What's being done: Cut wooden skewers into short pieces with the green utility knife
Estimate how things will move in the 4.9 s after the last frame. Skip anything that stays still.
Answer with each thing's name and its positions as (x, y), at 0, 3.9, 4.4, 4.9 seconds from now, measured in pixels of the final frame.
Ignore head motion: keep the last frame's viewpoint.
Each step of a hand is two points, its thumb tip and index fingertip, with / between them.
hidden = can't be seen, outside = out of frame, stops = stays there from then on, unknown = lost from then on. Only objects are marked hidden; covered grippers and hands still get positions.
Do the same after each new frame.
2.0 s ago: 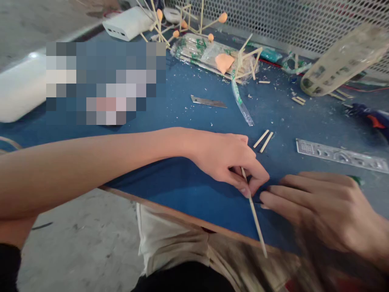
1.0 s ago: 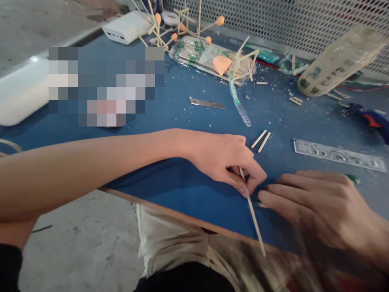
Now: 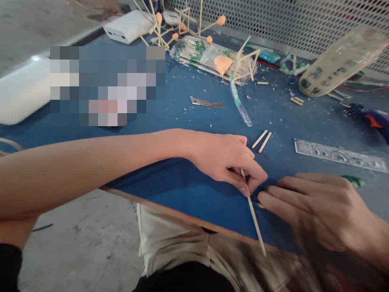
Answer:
green utility knife: (316, 188) (319, 184) (331, 130) (350, 144)
wooden skewer: (253, 211) (253, 213) (287, 138) (306, 93)
left hand: (251, 196)/(240, 198) (251, 196)/(248, 200) (278, 135)/(272, 136) (319, 85)/(291, 91)
right hand: (288, 207)/(264, 200) (279, 207)/(260, 205) (312, 123)/(315, 122) (315, 103)/(297, 102)

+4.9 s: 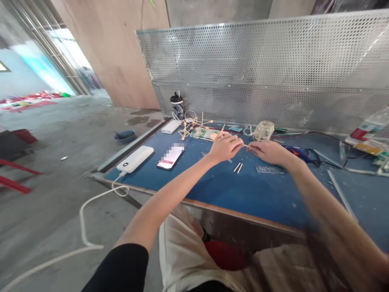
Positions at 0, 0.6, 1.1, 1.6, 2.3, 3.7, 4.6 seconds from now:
green utility knife: (279, 161) (290, 169) stops
wooden skewer: (245, 145) (242, 145) (242, 145) (243, 144) (243, 144) (242, 142) (238, 137)
left hand: (242, 144)/(240, 145) (241, 152)/(239, 145) (241, 154)/(240, 147) (242, 153)/(241, 146) (242, 153)/(242, 147) (243, 149)/(243, 143) (241, 141)/(240, 137)
right hand: (250, 148)/(247, 148) (244, 153)/(245, 147) (240, 152)/(240, 147) (241, 150)/(240, 144) (240, 150)/(239, 144) (241, 148)/(242, 143) (247, 144)/(248, 139)

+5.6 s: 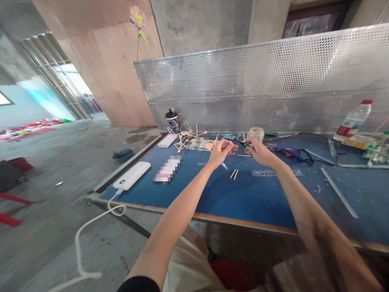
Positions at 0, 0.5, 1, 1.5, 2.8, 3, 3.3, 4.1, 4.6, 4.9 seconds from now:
green utility knife: (253, 149) (256, 142) (247, 148) (251, 145) (245, 149) stops
wooden skewer: (232, 146) (233, 148) (235, 147) (235, 148) (238, 148) stops
left hand: (234, 144)/(232, 146) (235, 147)/(237, 146) (238, 149)/(240, 148) (240, 151)/(241, 150) (242, 157)/(243, 155) (242, 158)/(242, 156) (242, 158)/(243, 155) (239, 152)/(241, 150) (242, 155)/(242, 152) (242, 156)/(242, 153)

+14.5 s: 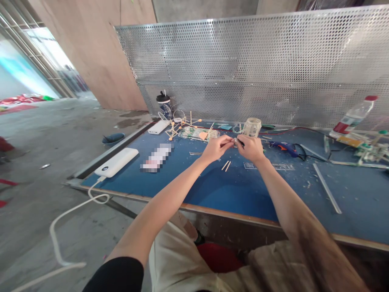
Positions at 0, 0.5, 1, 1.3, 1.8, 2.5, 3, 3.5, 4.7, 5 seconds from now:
green utility knife: (241, 143) (251, 141) (247, 134) (251, 133) (245, 159) (237, 179) (241, 177) stops
wooden skewer: (233, 140) (233, 136) (228, 135) (231, 137) (219, 172) (216, 179) (217, 180) (218, 183) stops
left hand: (233, 144)/(234, 142) (232, 142)/(235, 136) (227, 135)/(229, 138) (234, 138)/(235, 142) (222, 176)/(222, 179) (219, 183)/(219, 187) (220, 183)/(217, 188) stops
right hand: (233, 143)/(237, 142) (247, 139)/(253, 136) (241, 134)/(242, 134) (245, 131)/(244, 133) (239, 163)/(236, 161) (231, 184)/(229, 187) (233, 186)/(233, 187) (231, 185)/(231, 187) (231, 184)/(227, 186) (232, 183)/(228, 186)

